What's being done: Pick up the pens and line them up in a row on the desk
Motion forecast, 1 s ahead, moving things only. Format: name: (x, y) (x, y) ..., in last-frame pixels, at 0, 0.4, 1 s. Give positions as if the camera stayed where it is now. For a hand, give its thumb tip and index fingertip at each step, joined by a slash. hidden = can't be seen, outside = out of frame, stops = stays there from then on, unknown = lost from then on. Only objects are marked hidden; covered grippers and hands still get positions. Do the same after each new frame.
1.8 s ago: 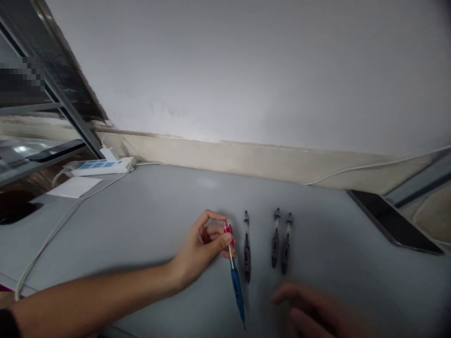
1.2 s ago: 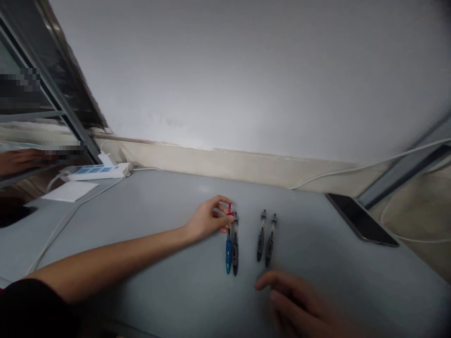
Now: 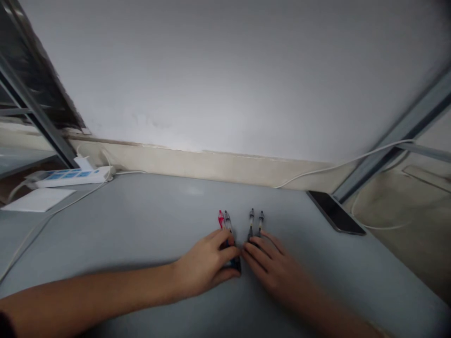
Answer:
blue pen with pink top: (226, 241) (231, 238) (231, 233)
black gel pen: (250, 234) (254, 242) (285, 247)
left hand: (238, 276)/(243, 257) (234, 269)/(243, 253) (224, 276)/(222, 288)
right hand: (251, 256)/(240, 253) (269, 263)/(250, 258) (312, 247)/(308, 243)

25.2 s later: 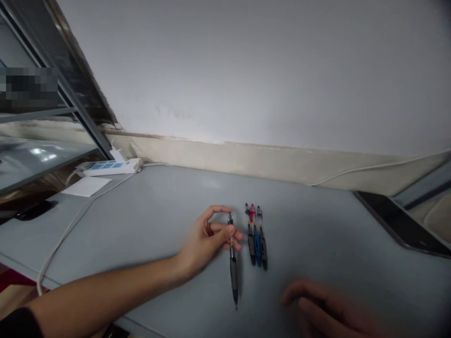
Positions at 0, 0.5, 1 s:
black gel pen: (233, 261) (232, 249) (245, 236)
left hand: (241, 223)/(229, 214) (237, 212)/(226, 207) (235, 219)/(231, 200)

